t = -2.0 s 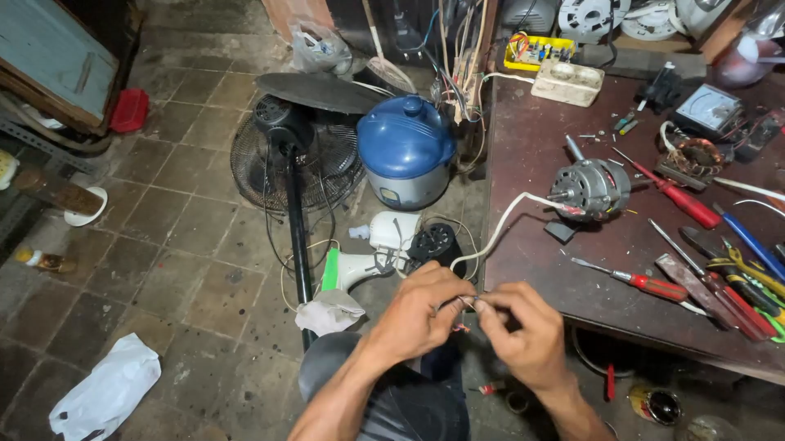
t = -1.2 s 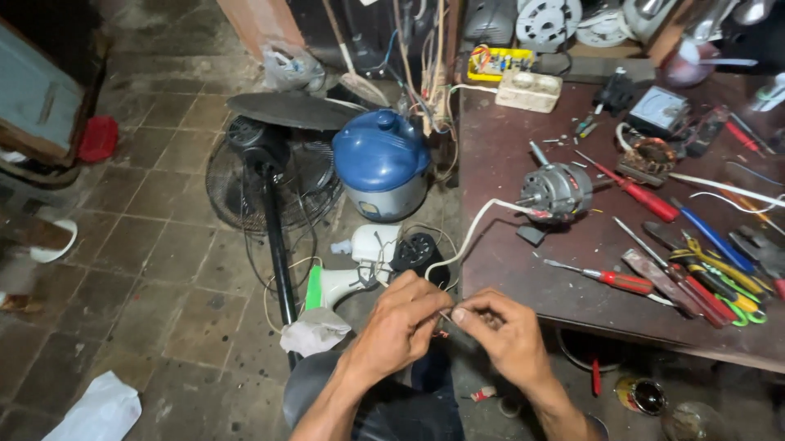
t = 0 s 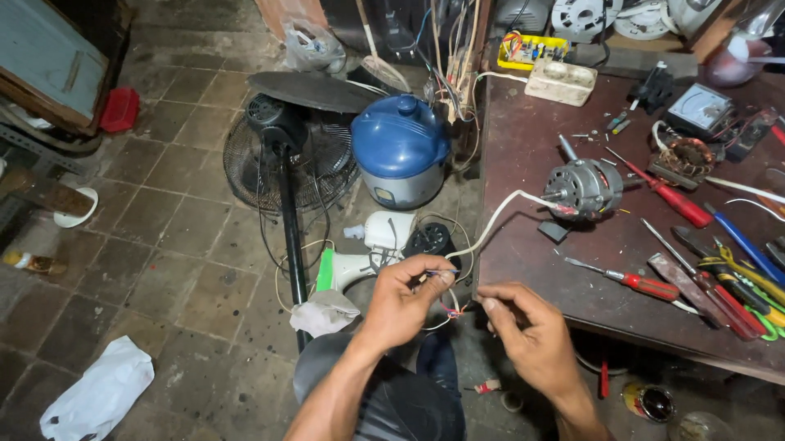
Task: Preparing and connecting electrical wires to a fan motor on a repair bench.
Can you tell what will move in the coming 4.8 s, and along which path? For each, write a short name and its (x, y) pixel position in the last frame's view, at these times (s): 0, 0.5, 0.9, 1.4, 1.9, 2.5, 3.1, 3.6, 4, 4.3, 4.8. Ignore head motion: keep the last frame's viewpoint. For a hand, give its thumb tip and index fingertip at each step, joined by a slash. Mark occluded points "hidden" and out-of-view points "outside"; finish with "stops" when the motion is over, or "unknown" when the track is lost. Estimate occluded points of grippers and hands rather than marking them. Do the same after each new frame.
white power cord with plug: (435, 326) (427, 334) (425, 326) (434, 331) (430, 322) (427, 309) (435, 311) (447, 306) (439, 310) (433, 310) (436, 331)
left hand: (452, 276)/(454, 269) (444, 278)/(447, 275) (436, 264)/(434, 249) (444, 275)/(446, 271) (450, 267)/(445, 262) (444, 256)/(439, 253) (433, 252)/(427, 248) (424, 272)/(446, 257) (450, 262)/(455, 251) (449, 261)/(454, 257) (468, 298)/(471, 300)
right hand: (489, 304)/(478, 294) (464, 287)/(460, 265) (475, 289)/(472, 285) (479, 292)/(474, 287) (447, 327)/(455, 317) (454, 293)/(459, 292) (480, 310)/(487, 310) (476, 287)/(481, 285) (462, 284)/(467, 285) (449, 289)/(453, 295) (487, 294)/(477, 287)

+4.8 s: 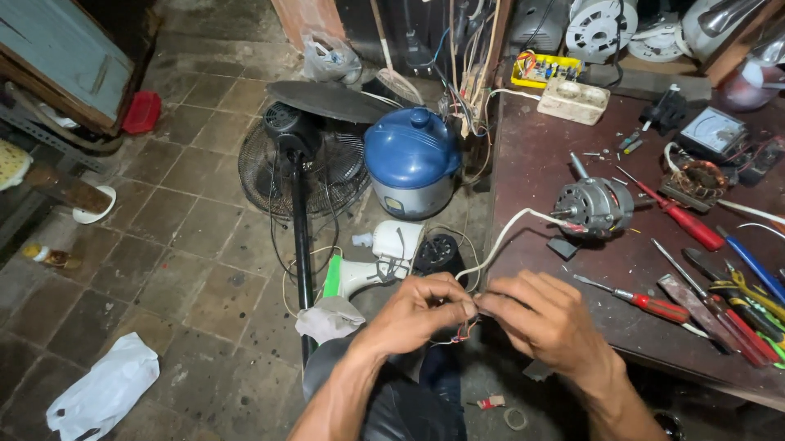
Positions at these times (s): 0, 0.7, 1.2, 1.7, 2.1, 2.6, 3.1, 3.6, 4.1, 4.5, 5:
white motor lead with coloured wires: (488, 260) (487, 255) (491, 255) (488, 255) (488, 255) (495, 256) (462, 231) (459, 234) (460, 238) (463, 245) (466, 249)
white power cord with plug: (442, 342) hidden hidden hidden hidden (439, 329) (408, 206) (412, 217) (397, 219) (403, 252) (427, 260)
left hand: (474, 311)/(477, 313) (474, 312)/(479, 307) (474, 314)/(480, 306) (475, 315)/(480, 305) (469, 309)/(484, 298) (439, 296)/(462, 272) (369, 180)/(381, 175) (378, 180)/(392, 180) (382, 191)/(396, 195) (419, 227)/(429, 245) (400, 199)/(399, 192)
right hand: (493, 308)/(484, 301) (484, 315)/(486, 308) (487, 333)/(492, 302) (493, 317)/(489, 320) (494, 310)/(499, 324) (513, 279)/(506, 291) (437, 360)/(433, 351) (414, 309)/(413, 315) (396, 289)/(395, 292) (388, 272)/(381, 284) (457, 353)/(446, 346)

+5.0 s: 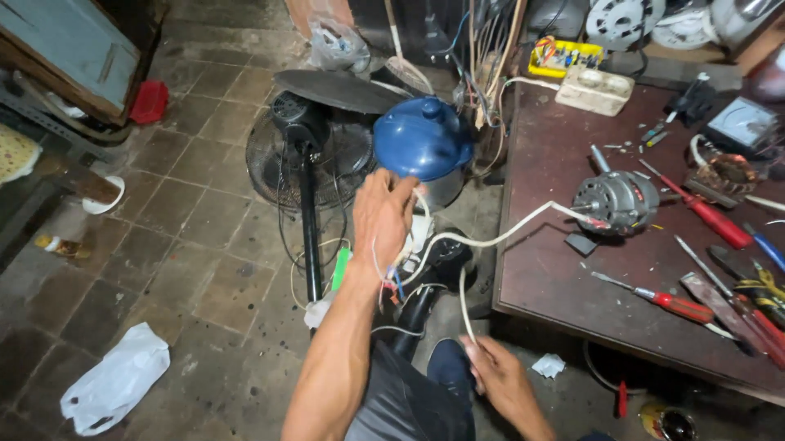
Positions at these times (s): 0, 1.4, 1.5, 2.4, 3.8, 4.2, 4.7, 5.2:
white motor lead with coloured wires: (483, 244) (480, 205) (479, 211) (493, 216) (496, 230) (497, 245) stops
white power cord with plug: (442, 255) (427, 241) (426, 249) (447, 264) (403, 191) (410, 208) (415, 210) (421, 229)
left hand: (415, 192)/(414, 185) (316, 180)/(328, 175) (315, 178)/(326, 171) (328, 171)/(342, 168) (330, 168)/(346, 164) (391, 165)/(344, 161) (408, 181)/(373, 163) (404, 165)/(405, 161)
right hand: (470, 348)/(459, 341) (608, 342)/(576, 325) (568, 331)/(546, 312) (639, 67)/(644, 75) (435, 156)/(437, 151) (433, 175)/(435, 173) (421, 176)/(428, 173) (422, 158)/(424, 159)

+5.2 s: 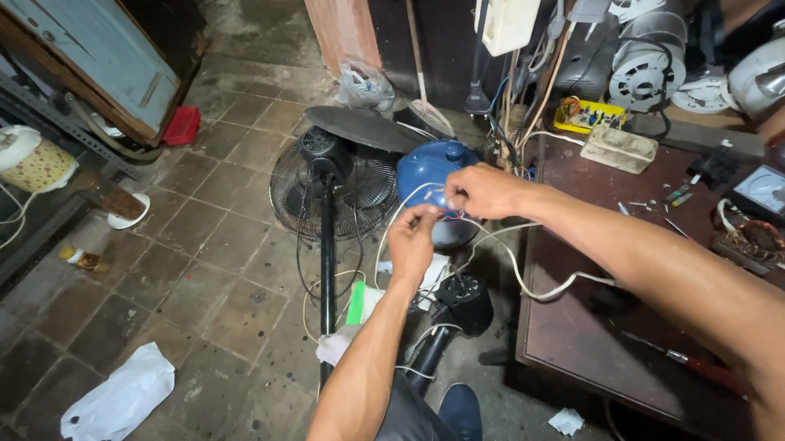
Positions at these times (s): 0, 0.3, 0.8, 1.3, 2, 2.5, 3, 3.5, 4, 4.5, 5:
white power cord with plug: (448, 272) (448, 276) (453, 273) (453, 269) (467, 267) (502, 243) (497, 249) (497, 247) (511, 234) (517, 231) (518, 230)
left hand: (434, 209)/(435, 205) (436, 222)/(440, 219) (427, 236)/(427, 232) (422, 226)/(425, 222) (419, 223)/(423, 220) (435, 225)/(435, 219) (439, 224)/(442, 220) (437, 224)/(439, 221) (439, 221)/(441, 220) stops
right hand: (452, 203)/(454, 204) (465, 190)/(461, 187) (548, 208)/(542, 207) (557, 219)/(560, 218) (635, 140)/(640, 129) (641, 123)/(647, 108) (656, 136)/(659, 124) (649, 140)/(655, 130) (655, 136)/(660, 127) (648, 143)/(653, 134) (646, 143)/(652, 136)

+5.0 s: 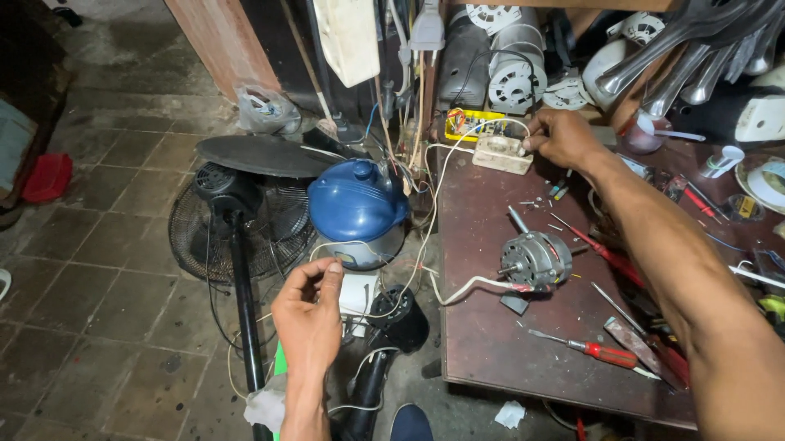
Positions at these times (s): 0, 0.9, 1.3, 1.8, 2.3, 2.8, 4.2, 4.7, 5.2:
white power cord with plug: (421, 252) (425, 248) (425, 249) (425, 249) (423, 252) (417, 264) (419, 281) (436, 280) (442, 279)
left hand: (337, 266)/(337, 263) (339, 267)/(340, 262) (339, 267)/(339, 263) (338, 267)/(339, 262) (335, 267)/(336, 262) (332, 267)/(332, 261) (322, 270)/(324, 266) (360, 268)/(360, 262) (365, 272)/(365, 266)
right hand: (524, 149)/(527, 141) (524, 149)/(525, 143) (524, 149)/(525, 141) (523, 151)/(526, 143) (522, 151)/(527, 145) (524, 149)/(525, 136) (729, 211)/(707, 176) unknown

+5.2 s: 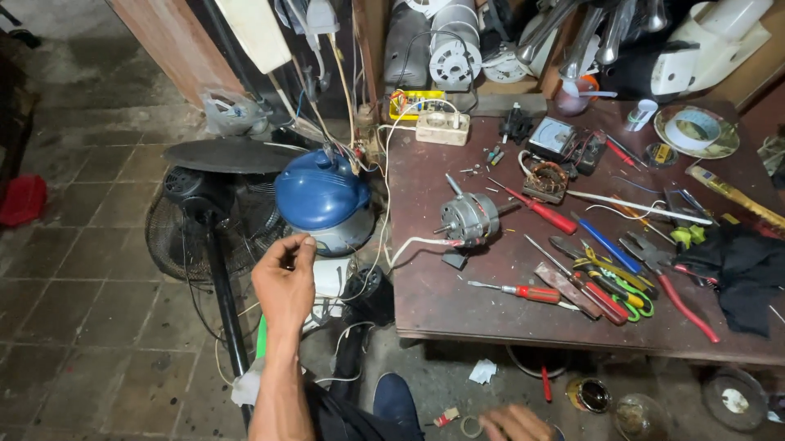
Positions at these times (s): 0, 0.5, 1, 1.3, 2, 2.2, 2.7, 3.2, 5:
white power cord with plug: (380, 243) (377, 237) (368, 238) (365, 242) (344, 258) (342, 255) (335, 257) (348, 261) (392, 235)
left hand: (308, 242)/(307, 237) (299, 244)/(298, 238) (286, 245)/(285, 238) (283, 244)/(281, 239) (276, 245)/(281, 243) (273, 246)/(278, 244) (267, 246)/(272, 243) (278, 246)/(279, 241) (312, 230)/(311, 226)
right hand: (478, 411)/(480, 406) (450, 275)/(454, 267) (493, 240)/(466, 226) (481, 247)/(460, 230) (486, 243)/(460, 221) (489, 241)/(464, 221) (484, 369)/(494, 369) outside/(483, 440) (626, 406)/(627, 400)

